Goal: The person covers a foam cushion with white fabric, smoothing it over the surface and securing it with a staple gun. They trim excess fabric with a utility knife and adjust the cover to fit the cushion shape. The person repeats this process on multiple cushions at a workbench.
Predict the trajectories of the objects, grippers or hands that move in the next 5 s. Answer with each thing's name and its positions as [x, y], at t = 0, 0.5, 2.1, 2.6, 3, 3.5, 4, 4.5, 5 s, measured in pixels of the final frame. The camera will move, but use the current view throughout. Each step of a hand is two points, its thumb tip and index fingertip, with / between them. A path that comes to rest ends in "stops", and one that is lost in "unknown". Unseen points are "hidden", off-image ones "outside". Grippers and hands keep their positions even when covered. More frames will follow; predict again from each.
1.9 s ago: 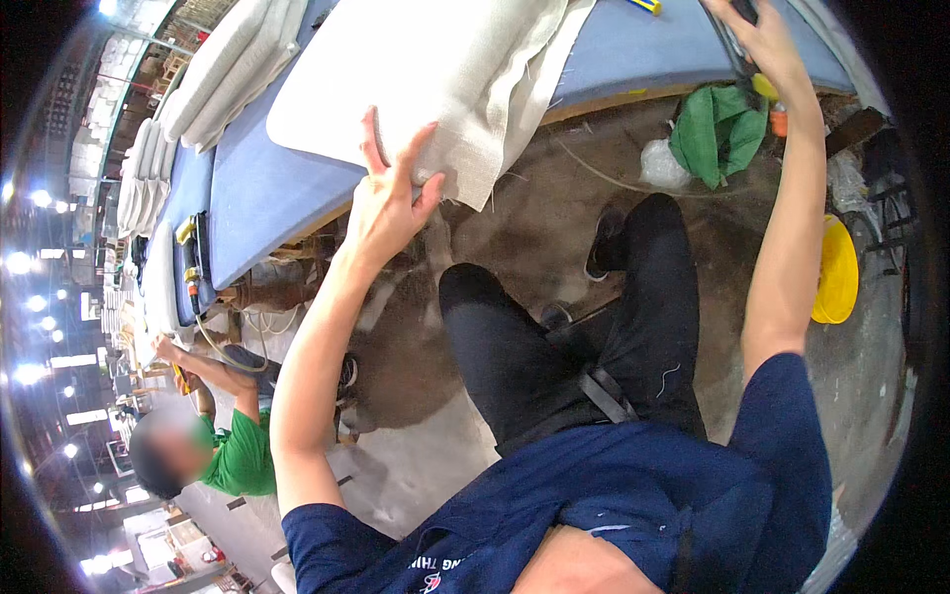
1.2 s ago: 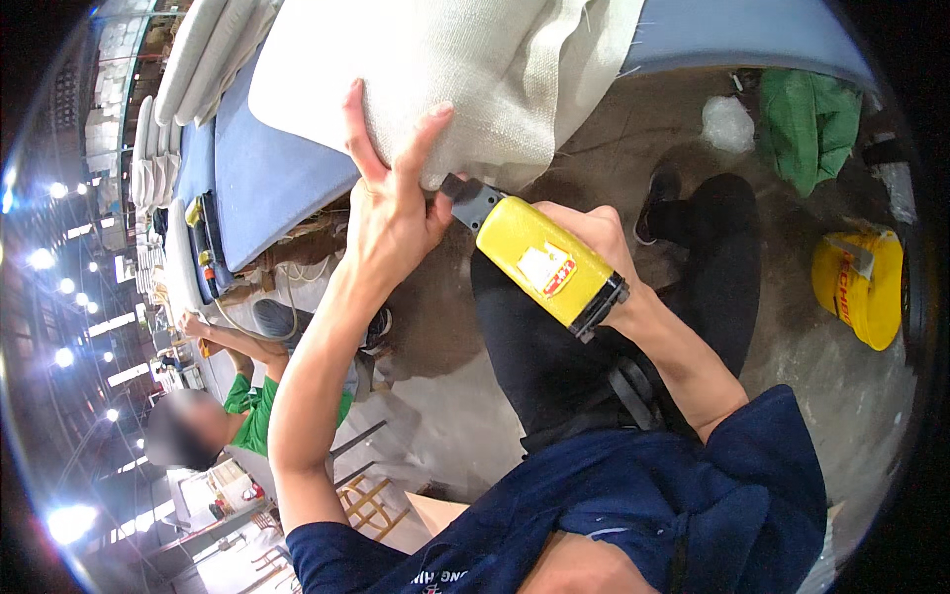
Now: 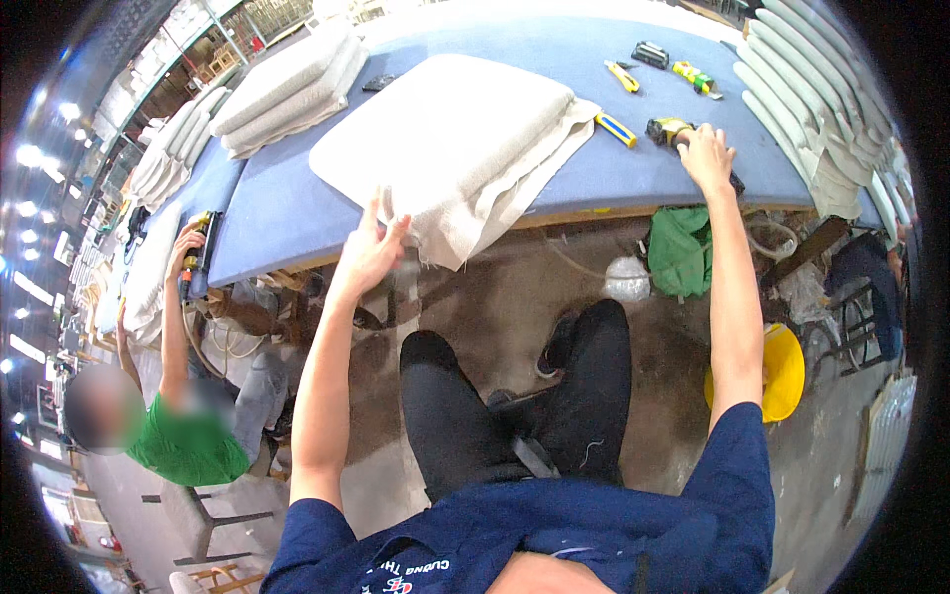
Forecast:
yellow and black pneumatic staple gun: [683, 143] [682, 147] [682, 147] [682, 147] [682, 147] [690, 125] [475, 279] [466, 299] [536, 291]
white fabric-covered cushion: [442, 134] [444, 137] [438, 186] [429, 184] [449, 149] [454, 137] [438, 151] [434, 177] [442, 133]
left hand: [411, 214]/[379, 188] [418, 241]/[401, 196] [425, 280]/[425, 195] [416, 261]/[410, 196] [408, 258]/[419, 200] [426, 243]/[438, 185] [416, 250]/[427, 190] [405, 263]/[428, 198] [397, 252]/[430, 219]
right hand: [675, 145]/[684, 136] [440, 241]/[430, 251] [420, 279]/[404, 281] [412, 271]/[398, 273] [432, 264]/[436, 258] [678, 138]/[691, 123] [451, 294]/[456, 273] [447, 304]/[450, 291] [507, 310]/[511, 301]

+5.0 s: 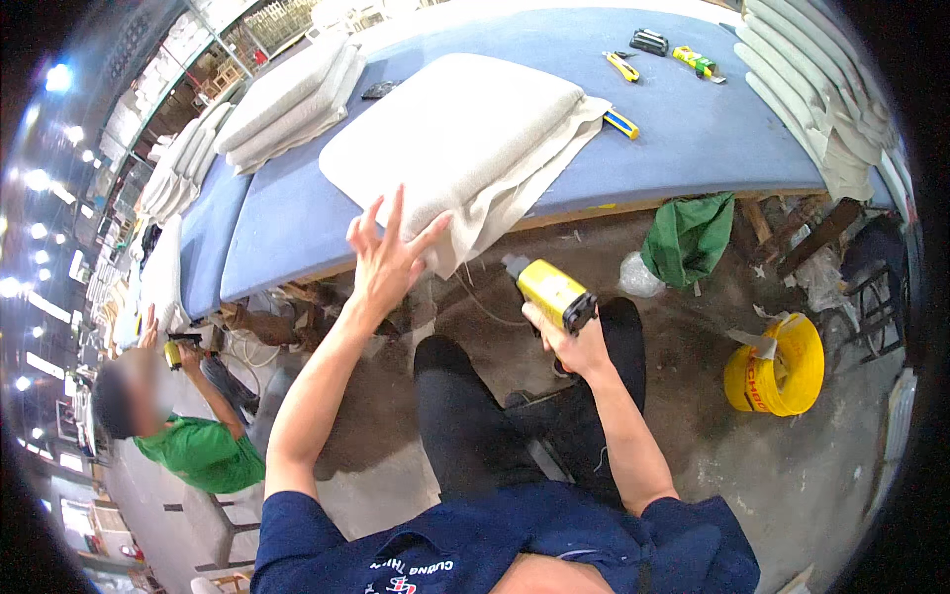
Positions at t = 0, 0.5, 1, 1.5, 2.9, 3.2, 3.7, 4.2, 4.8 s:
yellow and black pneumatic staple gun: [552, 294] [533, 241] [511, 253] [515, 261] [504, 273] [490, 280] [502, 260] [502, 264] [478, 291]
white fabric-covered cushion: [450, 137] [452, 134] [459, 134] [466, 159] [449, 178] [455, 175] [459, 139] [456, 158] [445, 193]
left hand: [411, 258]/[442, 224] [426, 256]/[438, 250] [439, 193]/[440, 163] [449, 231]/[475, 187] [440, 243]/[461, 192] [432, 251]/[456, 188] [415, 213]/[419, 174] [430, 238]/[428, 197] [418, 267]/[432, 200]
right hand: [523, 314]/[527, 305] [510, 257]/[515, 255] [492, 275]/[501, 254] [489, 277]/[492, 263] [478, 291]/[481, 276] [471, 302]/[477, 284] [480, 280]/[485, 262] [481, 285]/[488, 271] [461, 311]/[465, 289]

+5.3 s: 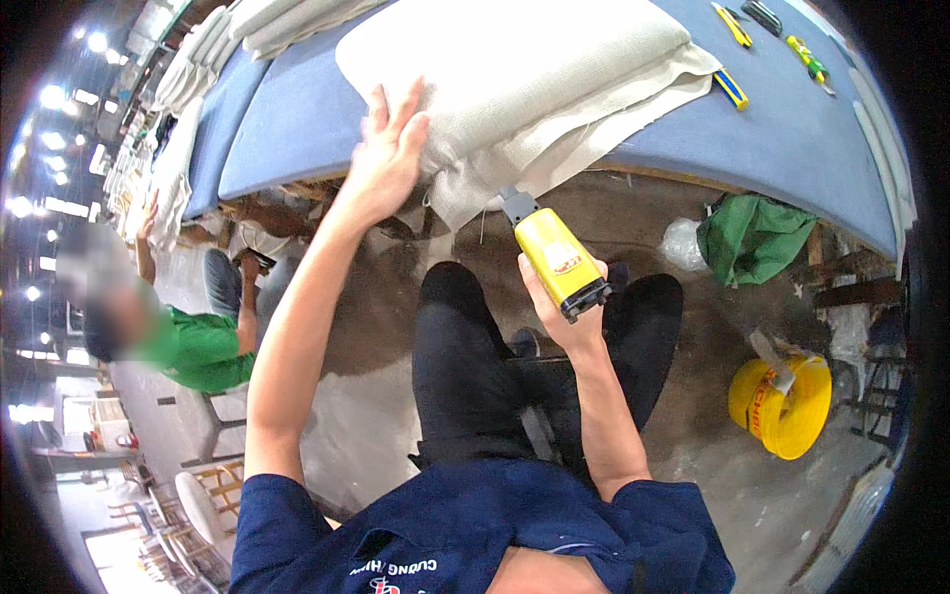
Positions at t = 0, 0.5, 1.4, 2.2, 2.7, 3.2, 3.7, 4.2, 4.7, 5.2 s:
yellow and black pneumatic staple gun: [557, 257] [528, 244] [529, 237] [802, 107] [797, 108] [793, 108] stops
yellow utility knife: [732, 25] [732, 25] [732, 25] [732, 25] [738, 36] [709, 25] [674, 16] [692, 93] [352, 83] [331, 142]
white fabric-covered cushion: [505, 67] [512, 93] [519, 92] [516, 52] [475, 71] [475, 71] [475, 71] [473, 77] [477, 77] [446, 54]
left hand: [420, 124]/[416, 80] [453, 182]/[464, 112] [458, 185]/[462, 114] [495, 180]/[523, 187] [473, 317]/[464, 294] [458, 315]/[463, 304] [389, 260]/[375, 235] [323, 196]/[341, 196] [336, 166]/[347, 169] [339, 167]/[345, 170]
right hand: [521, 270]/[534, 246] [493, 259]/[506, 231] [491, 253]/[497, 228] [794, 131]/[812, 114] [745, 57]/[752, 40] unknown

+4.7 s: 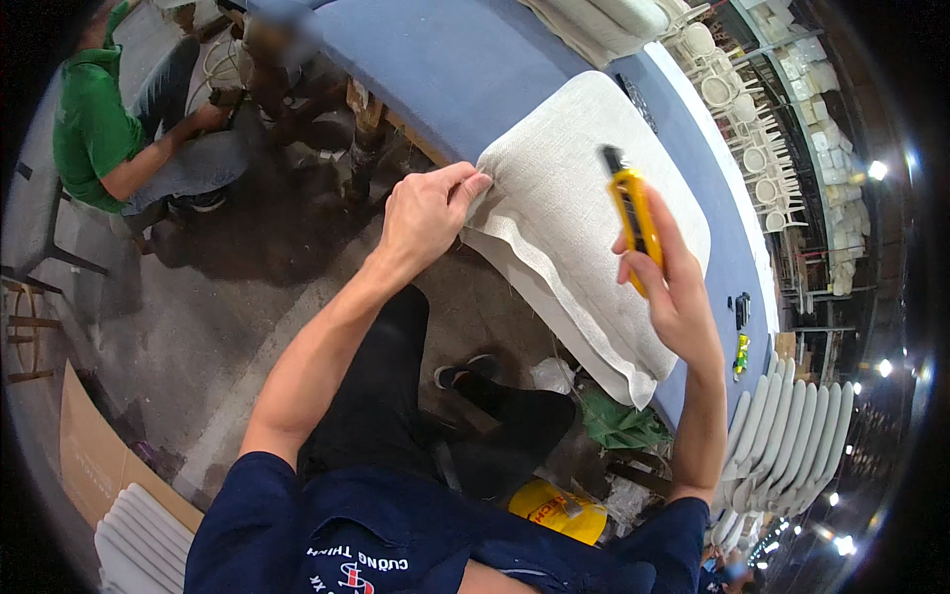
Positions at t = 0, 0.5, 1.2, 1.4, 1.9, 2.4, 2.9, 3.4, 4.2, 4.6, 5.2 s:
yellow utility knife: [634, 217] [527, 186] [508, 186] [505, 187] [525, 212] [512, 198] [522, 210] [557, 243] [531, 232] [526, 220] [583, 234]
white fabric-covered cushion: [594, 208] [599, 173] [605, 168] [605, 170] [606, 178] [603, 177] [606, 187] stops
left hand: [483, 178]/[475, 181] [487, 186]/[478, 186] [484, 188]/[471, 190] [481, 187]/[470, 186] [482, 203]/[473, 198] [483, 210]/[466, 212] [482, 210]/[468, 213] [499, 231]/[485, 254] [493, 237]/[479, 240] [491, 237]/[475, 240] [490, 245]/[498, 235]
right hand: [633, 252]/[635, 203] [539, 202]/[561, 191] [531, 210]/[555, 206] [529, 214]/[552, 210] [545, 242]/[560, 236] [551, 235]/[525, 189] [559, 253]/[533, 203] [581, 276]/[565, 229] [575, 267]/[542, 224] [561, 252]/[529, 214] [610, 273]/[594, 225]

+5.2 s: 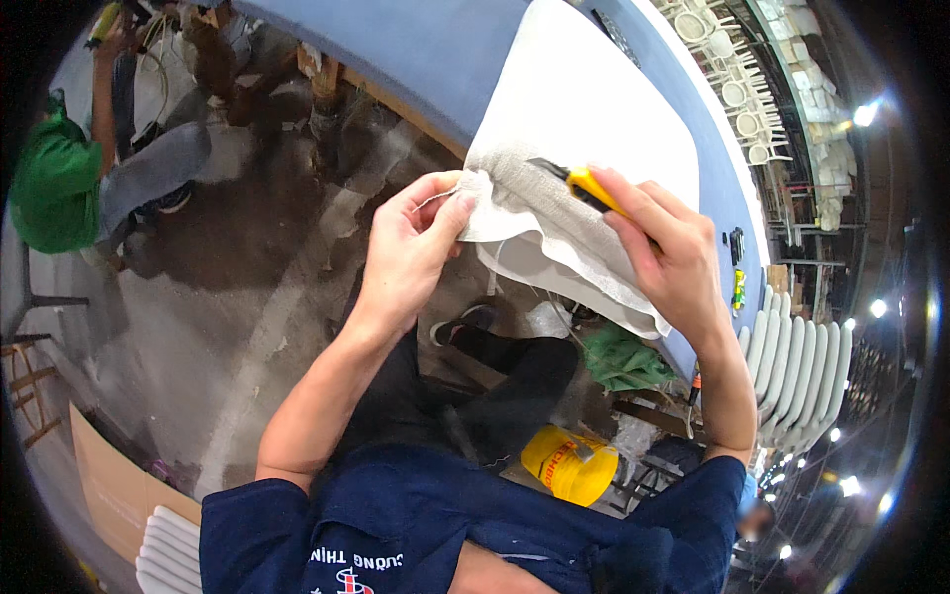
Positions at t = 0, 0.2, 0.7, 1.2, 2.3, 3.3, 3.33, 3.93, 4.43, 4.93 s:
yellow utility knife: [591, 187] [602, 213] [578, 288] [522, 266] [557, 266] [528, 296] [530, 304] [589, 325] [571, 207] [558, 212]
white fabric-covered cushion: [591, 126] [579, 132] [573, 146] [582, 157] [589, 149] [596, 153] [598, 151] [606, 160] [598, 141] [600, 125]
left hand: [476, 203]/[483, 190] [501, 237]/[496, 201] [503, 222]/[499, 215] [492, 220]/[483, 221] [493, 247]/[481, 245] [483, 207]/[470, 228] [487, 199]/[471, 231] [512, 176]/[472, 215] [492, 214]/[474, 214] [491, 218]/[476, 217]
right hand: [614, 223]/[594, 172] [612, 236]/[598, 184] [566, 300]/[575, 253] [512, 272]/[520, 239] [519, 251]/[533, 231] [521, 306]/[537, 271] [522, 313]/[539, 279] [590, 335]/[592, 304] [598, 242]/[572, 185] [574, 236]/[520, 191]

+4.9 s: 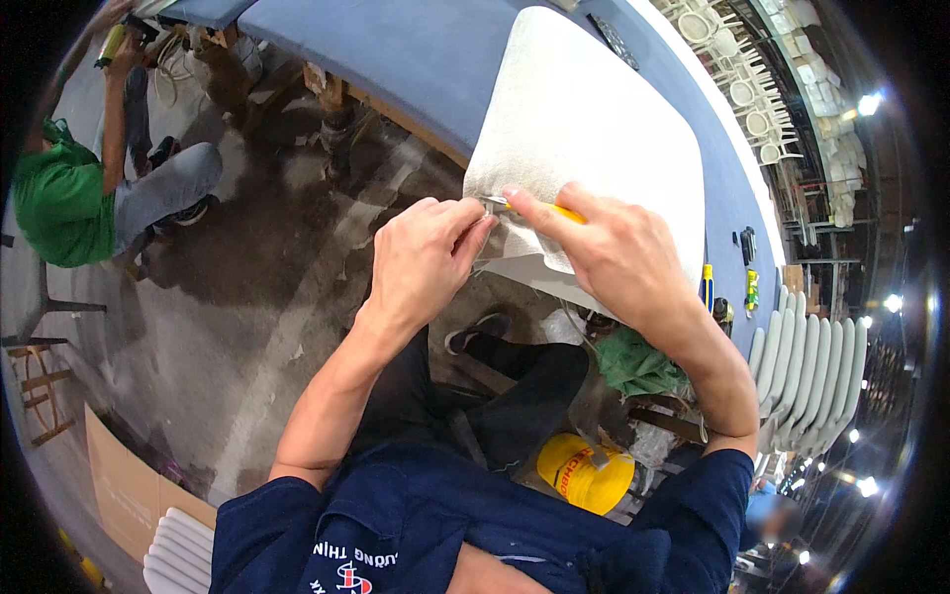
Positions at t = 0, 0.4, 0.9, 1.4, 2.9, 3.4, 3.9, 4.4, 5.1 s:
yellow utility knife: [552, 212] [577, 240] [660, 287] [618, 303] [629, 358] [612, 363] [612, 356] [595, 420] [701, 315]
white fabric-covered cushion: [591, 126] [600, 147] [701, 227] [768, 339] [681, 256] [708, 288] [711, 299] [720, 310] [720, 310]
strip of white fabric: hidden [513, 253] [618, 333] [491, 303] [563, 351] [584, 332] [578, 323] [540, 357] [532, 425]
left hand: [489, 221]/[476, 221] [500, 276]/[490, 275] [531, 342]/[513, 361] [153, 245]/[234, 296] [597, 342]/[577, 336] [602, 337]/[585, 334] [612, 309]/[581, 306] [566, 341]/[568, 308] [557, 408]/[532, 419]
right hand: [570, 235]/[514, 193] [601, 261]/[553, 217] [671, 303]/[644, 269] [629, 319]/[613, 286] [629, 377]/[636, 347] [602, 382]/[625, 352] [612, 381]/[624, 346] [595, 418]/[591, 411] [691, 332]/[716, 312]

